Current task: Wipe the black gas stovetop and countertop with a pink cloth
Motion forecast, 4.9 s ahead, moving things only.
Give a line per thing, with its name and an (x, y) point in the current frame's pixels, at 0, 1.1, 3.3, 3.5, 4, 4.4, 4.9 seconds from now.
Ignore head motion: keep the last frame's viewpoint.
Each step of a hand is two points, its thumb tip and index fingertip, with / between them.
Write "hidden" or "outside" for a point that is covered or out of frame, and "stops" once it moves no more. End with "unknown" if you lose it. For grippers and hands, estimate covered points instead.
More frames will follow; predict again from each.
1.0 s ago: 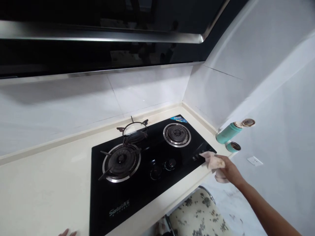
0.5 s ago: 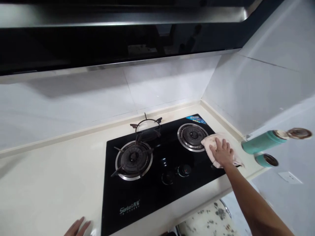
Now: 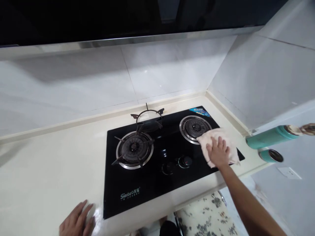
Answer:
pink cloth: (217, 147) (174, 133) hidden hidden (178, 173) (171, 162) (173, 188)
right hand: (207, 144)/(211, 137) (167, 135)/(168, 129) unknown

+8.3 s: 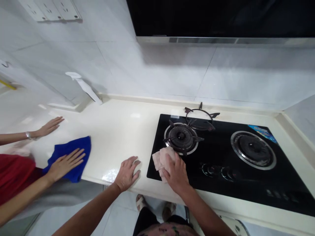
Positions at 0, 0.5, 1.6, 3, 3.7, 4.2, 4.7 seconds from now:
pink cloth: (164, 163) (156, 167) (221, 146) (229, 191) (217, 165) (220, 178) (241, 219)
right hand: (164, 169)/(165, 155) (162, 180)/(159, 167) (225, 148)/(223, 141) (239, 193)/(238, 185) (221, 171)/(217, 158) (221, 182)/(221, 170) (266, 226)/(259, 217)

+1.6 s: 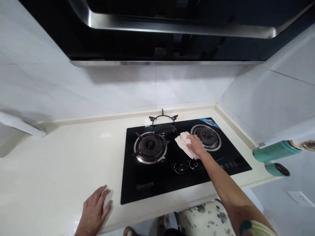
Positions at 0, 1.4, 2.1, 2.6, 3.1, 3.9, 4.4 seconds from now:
pink cloth: (187, 144) (200, 183) (188, 163) (192, 173) (213, 203) (204, 188) (129, 217)
right hand: (189, 145)/(187, 139) (206, 181)/(205, 173) (192, 166)/(186, 156) (193, 177)/(191, 165) (228, 199)/(223, 193) (197, 189)/(203, 183) outside/(116, 229)

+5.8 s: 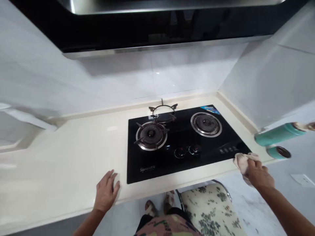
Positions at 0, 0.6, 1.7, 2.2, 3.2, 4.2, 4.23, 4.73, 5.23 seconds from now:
pink cloth: (246, 165) (158, 188) (131, 196) (64, 220) (120, 182) (118, 181) (122, 180) (135, 178) (102, 192)
left hand: (116, 182)/(117, 175) (119, 185)/(120, 178) (132, 210)/(134, 201) (50, 234)/(54, 216) (121, 193)/(125, 181) (123, 177)/(127, 169) (132, 179)/(133, 170) (151, 191)/(153, 176) (99, 201)/(92, 191)
right hand: (245, 169)/(245, 161) (162, 199)/(156, 187) (164, 173)/(165, 164) stops

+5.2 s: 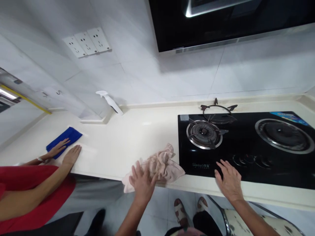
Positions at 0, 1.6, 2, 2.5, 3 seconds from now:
pink cloth: (157, 168) (177, 117) (177, 124) (180, 150) (201, 156)
left hand: (155, 174)/(149, 165) (182, 112)/(180, 112) (180, 128)/(181, 126) (188, 166)/(187, 157) (213, 179)/(212, 164)

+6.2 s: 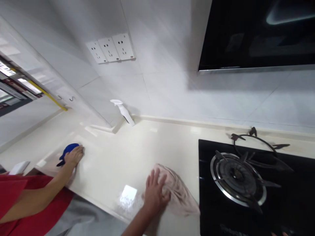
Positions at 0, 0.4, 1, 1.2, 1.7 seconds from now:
pink cloth: (172, 191) (170, 157) (145, 197) (146, 192) (202, 214)
left hand: (166, 193)/(165, 175) (174, 160)/(168, 149) (141, 195)/(137, 182) (144, 192)/(138, 180) (195, 208)/(196, 197)

